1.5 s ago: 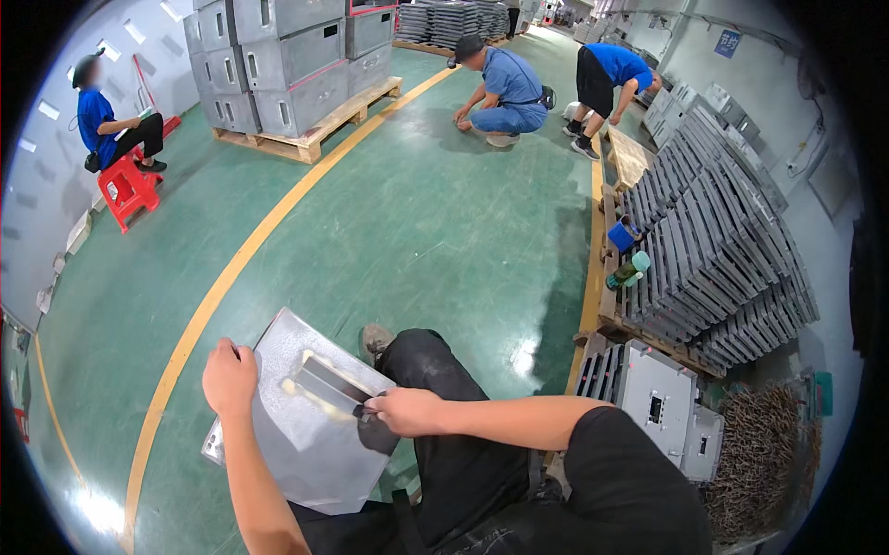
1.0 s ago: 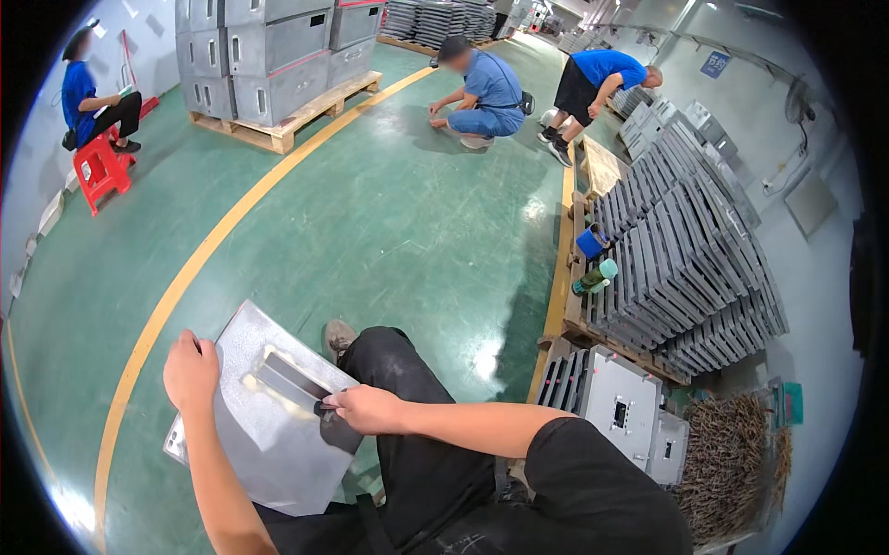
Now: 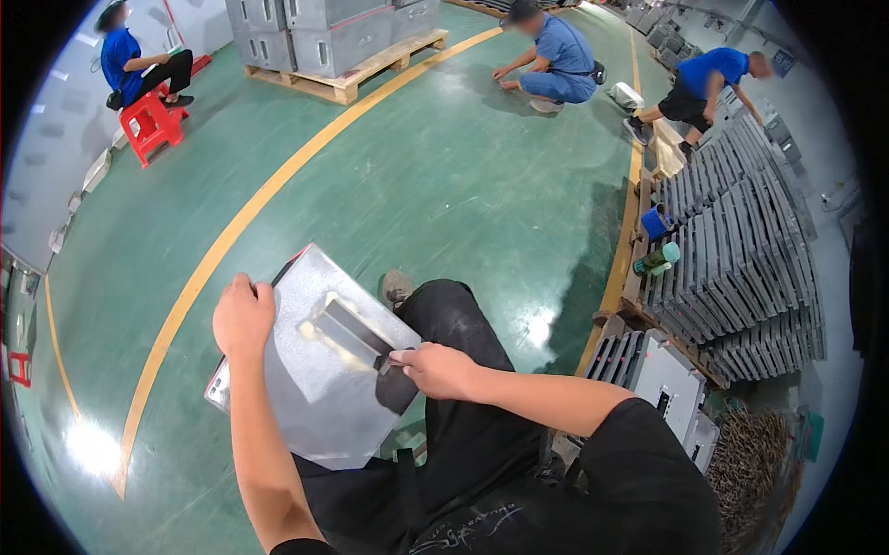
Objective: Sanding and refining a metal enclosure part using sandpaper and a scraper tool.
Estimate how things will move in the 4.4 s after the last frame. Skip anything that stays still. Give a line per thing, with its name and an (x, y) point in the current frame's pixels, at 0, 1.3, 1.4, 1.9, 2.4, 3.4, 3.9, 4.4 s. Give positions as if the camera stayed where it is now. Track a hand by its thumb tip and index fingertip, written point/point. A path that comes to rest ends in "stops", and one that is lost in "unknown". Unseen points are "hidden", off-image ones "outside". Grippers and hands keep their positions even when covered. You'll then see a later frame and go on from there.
gray metal enclosure with slot: (322, 361) (316, 362) (325, 360) (320, 360) (325, 363) (338, 360) (344, 367) (331, 367)
folded reddish sandpaper strip: (393, 361) (374, 358) (383, 360) (372, 354) (383, 360) (450, 371) (426, 342) (417, 362)
left hand: (254, 286)/(247, 294) (243, 286)/(236, 295) (247, 286)/(240, 294) (243, 284)/(236, 292) (247, 286)/(239, 294) (265, 264)/(259, 270) (266, 261)/(263, 270) (250, 269)/(240, 277)
right hand: (405, 372)/(390, 360) (389, 369)/(383, 364) (396, 369)/(388, 364) (388, 367)/(381, 362) (398, 370)/(389, 364) (458, 382)/(437, 354) (429, 348)/(414, 332) (429, 374)/(415, 362)

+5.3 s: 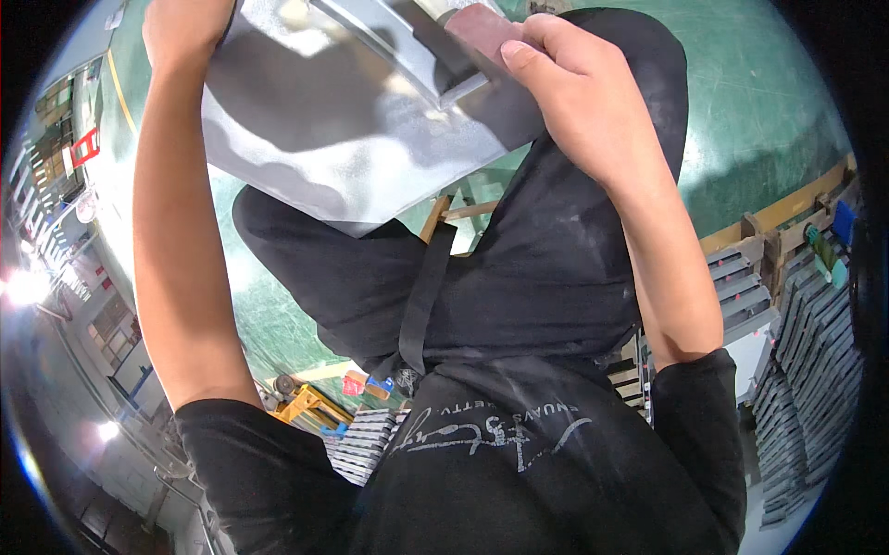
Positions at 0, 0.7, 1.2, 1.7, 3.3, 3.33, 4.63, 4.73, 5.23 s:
gray metal enclosure with slot: (358, 97) (357, 101) (368, 108) (321, 188) stops
folded reddish sandpaper strip: (483, 35) (478, 70) (529, 151) (446, 170) (358, 237) (359, 233) (318, 201) (310, 205) (324, 195)
curved reddish sandpaper piece: hidden hidden hidden (301, 260) (376, 297) (376, 296) (342, 246) (335, 248) (352, 245)
yellow-handled scraper knife: hidden hidden hidden (311, 237) (415, 236) (416, 235) (458, 171) (451, 164) (476, 145)
left hand: outside outside outside (257, 191)/(289, 211) (366, 221)/(370, 225) (366, 218)/(369, 224) (308, 183)/(313, 175) (302, 184)/(311, 177) (316, 181)/(326, 173)
right hand: (509, 45)/(515, 45) (497, 97)/(505, 95) (525, 152)/(525, 157) (447, 165)/(433, 126) (425, 263)/(421, 229) (428, 259)/(423, 223) (458, 197)/(454, 130) (457, 200)/(460, 129) (467, 173)/(469, 104)

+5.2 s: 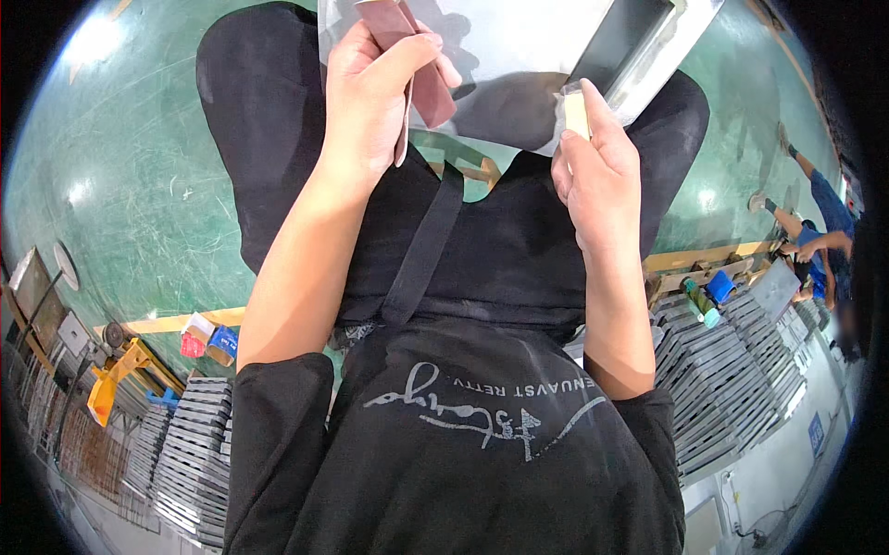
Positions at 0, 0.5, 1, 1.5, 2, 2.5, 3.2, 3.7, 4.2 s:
folded reddish sandpaper strip: (413, 58) (420, 57) (419, 53) (428, 58) stops
left hand: (429, 37)/(435, 39) (433, 32)/(438, 33) (440, 33)/(445, 36) (449, 39)/(451, 40) (454, 44)/(457, 51) (458, 47)/(461, 47) (458, 50)/(458, 56) stops
right hand: (565, 130)/(577, 82) (562, 140)/(571, 90) (574, 131)/(582, 85) (566, 135)/(572, 91) (562, 152)/(572, 104) (565, 140)/(569, 96) (570, 133)/(578, 94) (571, 142)/(579, 108) (570, 149)/(586, 99)

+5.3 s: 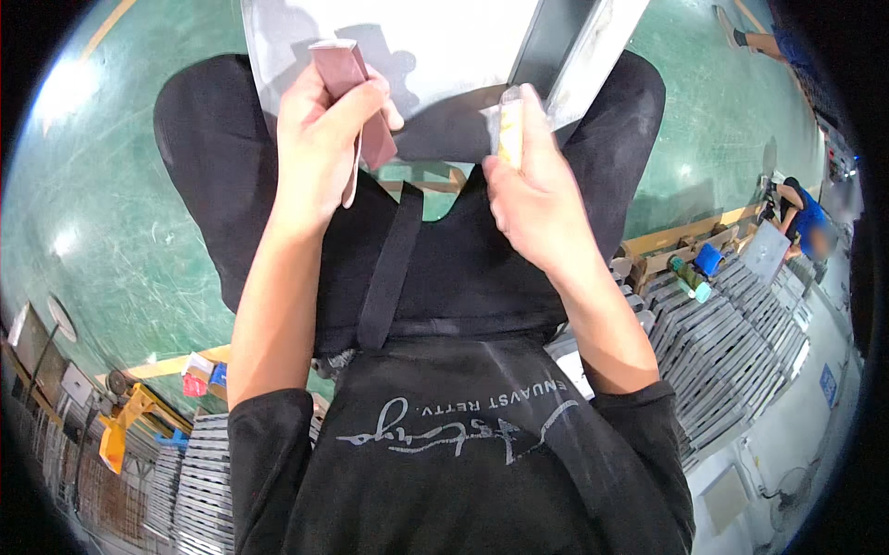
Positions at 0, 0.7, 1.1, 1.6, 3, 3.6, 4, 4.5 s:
folded reddish sandpaper strip: (356, 103) (381, 169) (379, 158) (421, 171) (498, 135) (489, 88) (468, 113) (463, 107)
curved reddish sandpaper piece: (351, 175) (383, 242) (379, 259) (386, 258) (364, 201) (353, 202) stops
yellow-handled scraper knife: (510, 130) hidden hidden (409, 234) (371, 149) (356, 145) (354, 143) (348, 143)
left hand: (379, 79)/(384, 78) (367, 160)/(404, 154) (402, 167)/(421, 177) (414, 194)/(429, 172) (389, 102)/(394, 109) (369, 111)/(376, 119) stops
right hand: (502, 156)/(542, 87) (404, 256)/(442, 164) (394, 250)/(398, 218) (441, 186)/(444, 148) (505, 103)/(502, 72) (486, 106)/(478, 103) (467, 122)/(476, 85) (468, 113)/(458, 94)

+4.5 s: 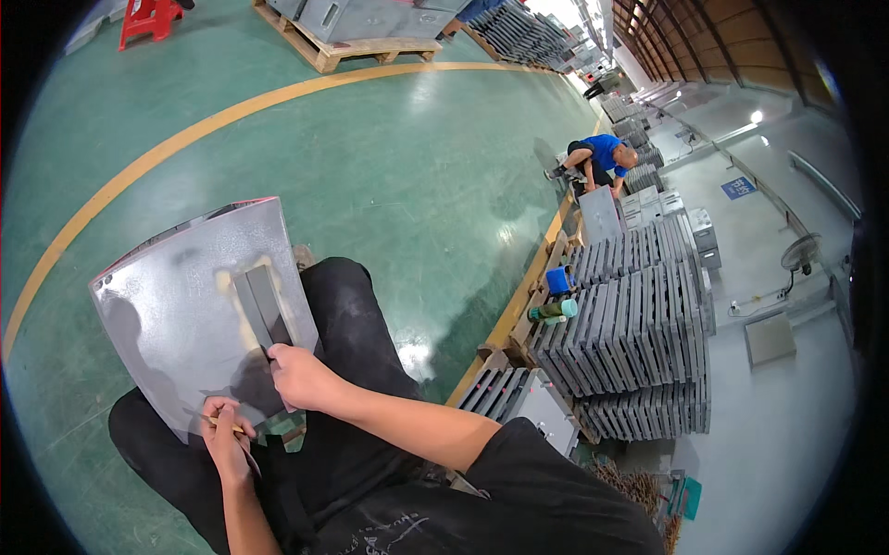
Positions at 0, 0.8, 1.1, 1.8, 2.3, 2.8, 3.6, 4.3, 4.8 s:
folded reddish sandpaper strip: (275, 368) (283, 383) (285, 383) (277, 375) stops

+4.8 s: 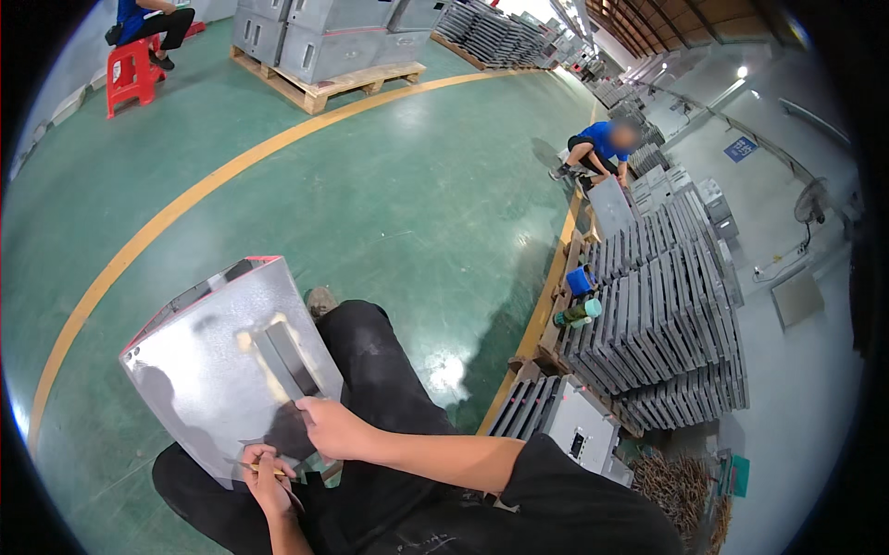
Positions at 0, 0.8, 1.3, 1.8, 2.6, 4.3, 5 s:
folded reddish sandpaper strip: (307, 418) (305, 415) (304, 414) (311, 418) (312, 418) (328, 427) (327, 421)

